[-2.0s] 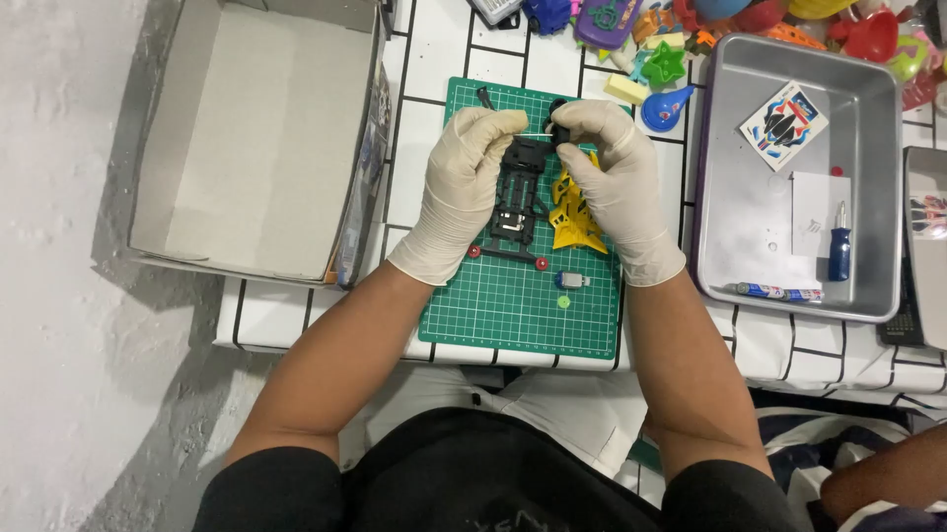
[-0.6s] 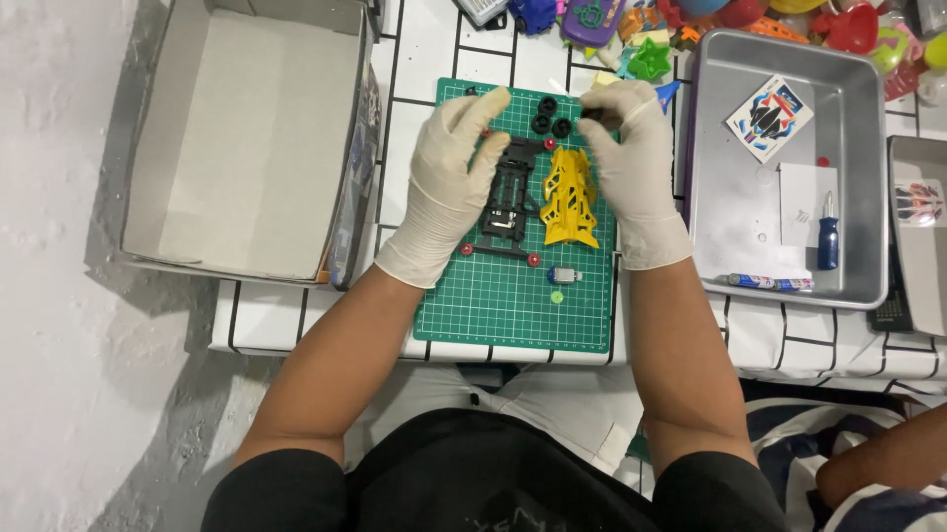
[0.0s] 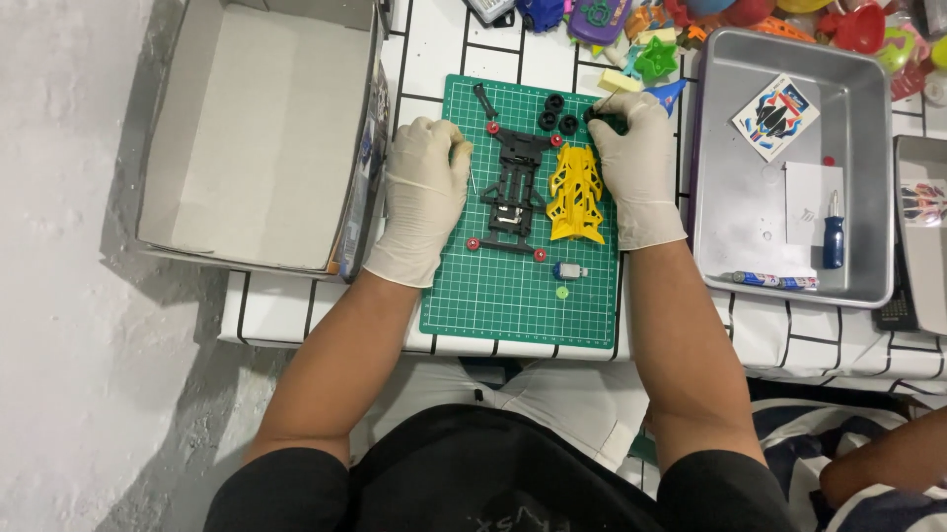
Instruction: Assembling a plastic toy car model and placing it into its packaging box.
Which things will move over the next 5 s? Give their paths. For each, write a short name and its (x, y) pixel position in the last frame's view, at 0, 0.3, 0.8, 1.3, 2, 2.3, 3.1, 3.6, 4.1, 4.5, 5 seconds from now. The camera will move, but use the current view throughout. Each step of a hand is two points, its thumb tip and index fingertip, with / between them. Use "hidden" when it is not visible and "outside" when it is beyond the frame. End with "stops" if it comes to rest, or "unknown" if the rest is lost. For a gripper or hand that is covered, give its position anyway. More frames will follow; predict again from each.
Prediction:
black toy wheel: (568, 124) (568, 124) (573, 122) (587, 112) (587, 114) (560, 134) (551, 143) (546, 150) (679, 89) (618, 122) (610, 127)
thin metal axle: hidden hidden hidden hidden (505, 174) (526, 135) (529, 143) (526, 150) hidden hidden hidden
left hand: (465, 140)/(458, 148) (475, 149)/(460, 153) (462, 148)/(459, 161) (485, 123)/(488, 105) (487, 170)/(491, 174) (506, 142)/(515, 126) (507, 142)/(520, 137) (515, 148)/(522, 143) (514, 150)/(462, 58) (509, 193)/(453, 63) (524, 182)/(530, 92)
right hand: (595, 122)/(596, 108) (597, 124)/(606, 86) (567, 129)/(570, 112) (590, 121)/(585, 92) (588, 121)/(582, 91) (558, 149)/(549, 96) (547, 155)/(532, 116) (541, 160)/(531, 130) (666, 96)/(694, 58) (616, 127)/(619, 112) (627, 149)/(638, 102)

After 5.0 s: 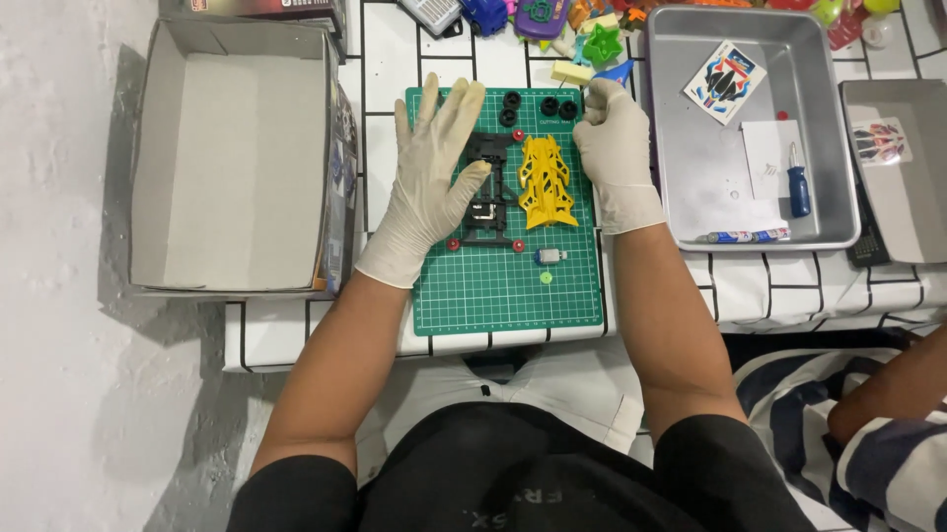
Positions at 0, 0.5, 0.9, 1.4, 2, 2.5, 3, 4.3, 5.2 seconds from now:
small silver and blue motor: (549, 256) (549, 256) (552, 258) (540, 213) (513, 204) (491, 220) (490, 218) (488, 221) hidden
left hand: (484, 168)/(480, 86) (502, 182)/(493, 141) (495, 183)/(488, 133) (527, 231)/(518, 205) (514, 224)/(502, 190) (485, 247)/(481, 181) (482, 248)/(481, 189) (482, 247)/(484, 191) (490, 252)/(496, 213)
right hand: (587, 128)/(590, 81) (571, 242)/(560, 229) (551, 263)/(549, 255) (532, 225)/(532, 203) (508, 220)/(506, 195) (500, 231)/(489, 217) (501, 228)/(499, 219) (497, 223)/(495, 220) (556, 281)/(554, 262)

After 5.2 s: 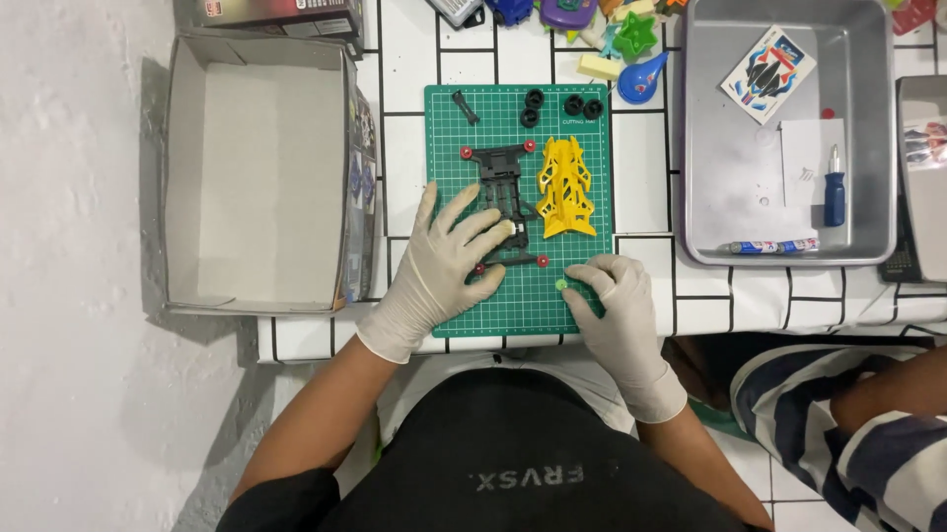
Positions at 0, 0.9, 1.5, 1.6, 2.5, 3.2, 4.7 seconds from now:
black toy car chassis with red rollers: (503, 202) (467, 233) (461, 238) (461, 238) (473, 235) stops
small green gear: (561, 284) (544, 248) (483, 221) (477, 212) (490, 207) (492, 208) hidden
black toy wheel: (592, 109) (592, 109) (592, 109) (592, 109) (546, 293) (534, 289) (517, 255)
thin metal axle: hidden hidden hidden hidden (526, 269) (516, 259) (501, 231)
left hand: (505, 265)/(512, 230) (498, 271)/(493, 223) (484, 223)/(478, 228) (477, 213)/(473, 218) (489, 209)/(484, 212) (488, 207)/(482, 214) (481, 215)/(481, 220)
right hand: (570, 292)/(569, 274) (549, 253)/(545, 246) (597, 170)/(593, 140) (610, 141)/(620, 103) (544, 304)/(535, 279) (527, 294)/(529, 279) (526, 251)/(516, 250)

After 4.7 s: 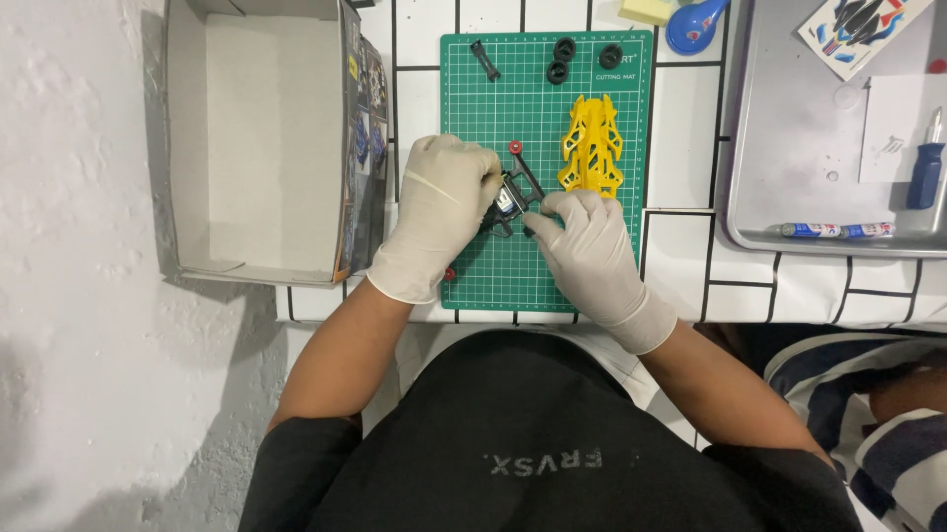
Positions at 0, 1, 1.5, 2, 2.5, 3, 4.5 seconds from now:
black toy car chassis with red rollers: (490, 207) (489, 259) (512, 256) (523, 259) (529, 263) (516, 262) (470, 191)
small silver and blue motor: (505, 199) (510, 234) (523, 230) (532, 234) (533, 238) (530, 239) (507, 205)
black toy wheel: (533, 226) (555, 248) (568, 232) (579, 226) (585, 223) (571, 224) hidden
thin metal axle: (516, 199) (519, 221) (526, 215) (537, 221) (540, 224) (541, 225) hidden
left hand: (496, 181)/(495, 187) (499, 207)/(505, 194) (501, 210)/(503, 191) (508, 224)/(513, 196) (511, 228)/(518, 200) (510, 234)/(517, 201) (525, 217)/(490, 133)
right hand: (543, 223)/(531, 221) (560, 244)/(540, 234) (556, 246)/(569, 215) (571, 238)/(582, 206) (576, 241)/(587, 203) (564, 242)/(574, 205) (504, 249)/(496, 211)

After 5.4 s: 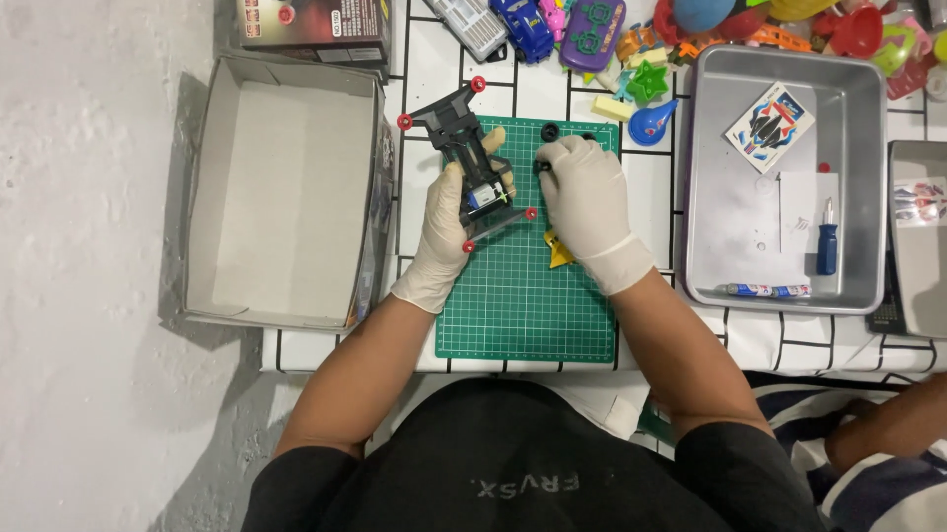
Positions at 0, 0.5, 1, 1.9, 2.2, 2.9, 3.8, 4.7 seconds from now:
black toy car chassis with red rollers: (469, 160) (483, 162) (488, 158) (489, 162) (488, 162) (498, 175) (507, 190) (500, 193)
small silver and blue motor: (484, 195) (494, 197) (496, 193) (497, 196) (496, 195) (501, 209) (517, 224) (495, 225)
small green gear: (503, 197) (514, 198) (515, 194) (514, 194) (514, 193) (522, 209) (533, 224) (514, 233)
black toy wheel: (587, 137) (587, 137) (587, 137) (587, 137) (587, 137) (587, 137) (587, 137) (571, 175)
black toy wheel: (543, 166) (538, 197) (539, 196) (537, 201) (536, 202) (540, 211) (544, 225) (530, 235)
left hand: (455, 163)/(500, 137) (480, 159)/(516, 148) (492, 155)/(526, 160) (510, 164)/(531, 158) (507, 157)/(530, 156) (513, 166)/(532, 159) (516, 188)/(535, 182) (487, 181)/(515, 162)
right hand: (549, 172)/(543, 160) (543, 210)/(530, 187) (544, 204)/(540, 183) (542, 210)/(544, 193) (537, 211)/(539, 192) (547, 202)/(541, 188) (607, 164)/(621, 133) (571, 190)/(563, 157)

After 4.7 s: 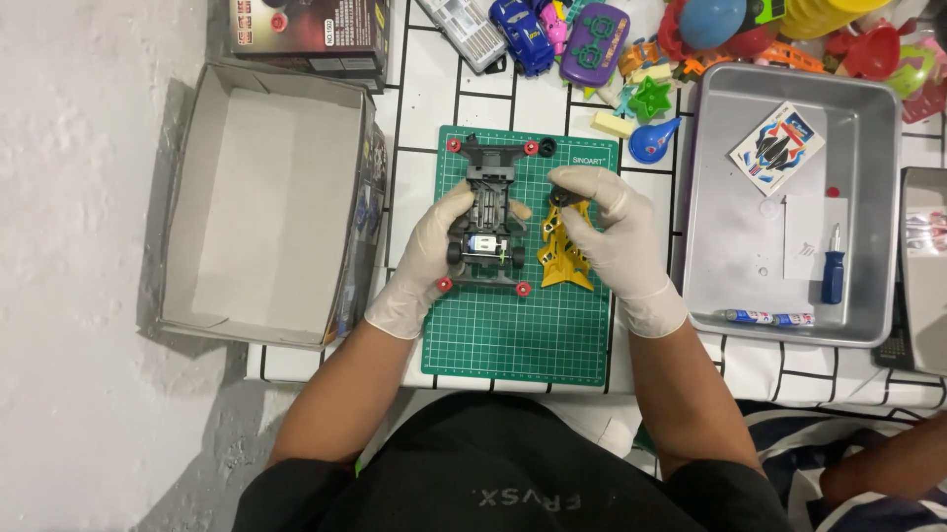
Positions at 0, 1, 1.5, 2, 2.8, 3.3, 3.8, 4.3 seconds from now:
black toy car chassis with red rollers: (488, 211) (487, 217) (511, 227) (512, 228) (507, 229) (529, 222) (639, 177) (580, 205)
small silver and blue motor: (482, 244) (476, 251) (504, 260) (505, 259) (497, 262) (521, 258) (617, 213) (573, 236)
small green gear: (502, 253) (496, 262) (523, 267) (521, 267) (510, 270) (535, 262) hidden hidden
black toy wheel: (562, 195) (575, 199) (563, 193) (559, 194) (556, 198) (558, 186) (684, 151) (615, 163)
black toy wheel: (454, 251) (449, 258) (476, 264) (479, 263) (492, 262) (500, 262) (590, 217) (548, 248)
black toy wheel: (518, 256) (510, 268) (534, 268) (532, 269) (521, 272) (546, 262) (637, 229) (600, 243)
black toy wheel: (546, 146) (546, 146) (546, 146) (546, 146) (546, 146) (546, 146) (546, 151) (510, 155)
left hand: (475, 199)/(505, 180) (474, 205)/(506, 182) (501, 218)/(511, 186) (505, 213)/(518, 206) (500, 222)/(514, 208) (519, 212)/(530, 202) (549, 167)/(549, 137) (522, 163)/(520, 135)
right hand: (562, 210)/(554, 177) (562, 209)/(564, 180) (556, 204)/(564, 172) (547, 204)/(559, 181) (553, 205)/(558, 188) (546, 209)/(558, 190) (657, 160)/(681, 159) (588, 181)/(611, 168)

